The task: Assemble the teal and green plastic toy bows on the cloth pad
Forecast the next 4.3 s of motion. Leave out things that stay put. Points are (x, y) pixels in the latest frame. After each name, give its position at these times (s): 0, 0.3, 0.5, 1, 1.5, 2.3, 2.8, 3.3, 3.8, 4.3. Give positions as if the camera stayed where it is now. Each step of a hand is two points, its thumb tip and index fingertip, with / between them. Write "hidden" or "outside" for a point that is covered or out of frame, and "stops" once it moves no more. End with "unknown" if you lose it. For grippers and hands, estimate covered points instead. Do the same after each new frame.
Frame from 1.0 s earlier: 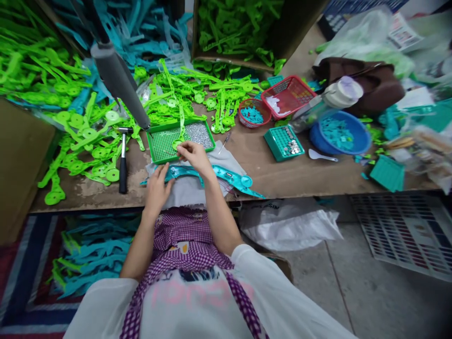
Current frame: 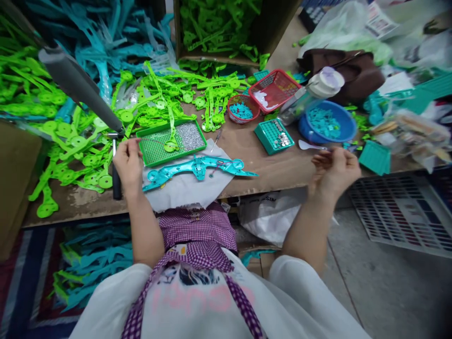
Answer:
left hand: (133, 139)/(141, 142) (159, 158)/(161, 153) (206, 198)/(204, 198) (188, 180)/(187, 180) (186, 167)/(186, 170) (184, 168)/(186, 174) (184, 168)/(184, 175) (184, 171)/(181, 177) (187, 172)/(185, 179) (187, 173)/(185, 179)

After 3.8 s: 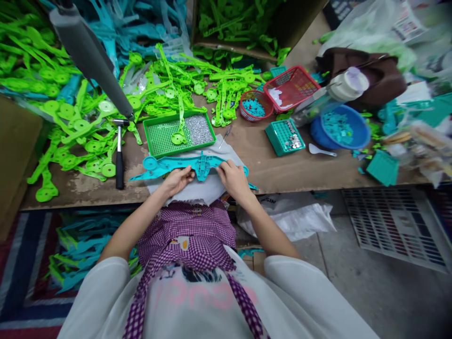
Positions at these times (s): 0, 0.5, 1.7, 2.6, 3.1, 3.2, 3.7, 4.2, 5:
thin dark string: hidden hidden hidden (184, 171) (205, 186) (205, 187) (205, 188) (205, 189) (204, 174)
left hand: (193, 166)/(192, 173) (194, 167)/(191, 173) (195, 175)/(194, 175) (174, 170)/(172, 172) (177, 167)/(176, 168) (178, 166)/(177, 167) (186, 158)/(186, 160) (186, 167)/(185, 168) (143, 165)/(146, 164)
right hand: (217, 167)/(217, 171) (211, 169)/(210, 169) (205, 167)/(203, 171) (203, 173)/(201, 171) (201, 173)/(198, 174) (201, 173)/(198, 174) (201, 174)/(197, 175) (201, 175)/(197, 172) (212, 186)/(213, 180)

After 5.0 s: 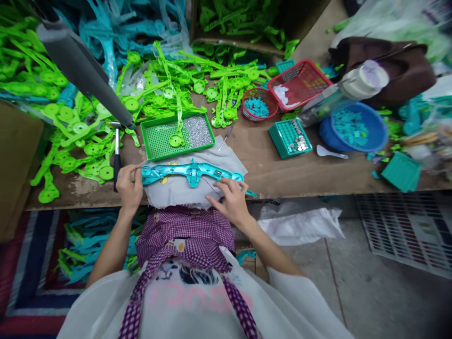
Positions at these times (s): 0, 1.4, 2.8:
left hand: (140, 169)/(142, 167) (127, 212)/(135, 207) (135, 191)/(138, 190)
right hand: (210, 189)/(212, 183) (195, 188)/(193, 173) (134, 187)/(137, 186)

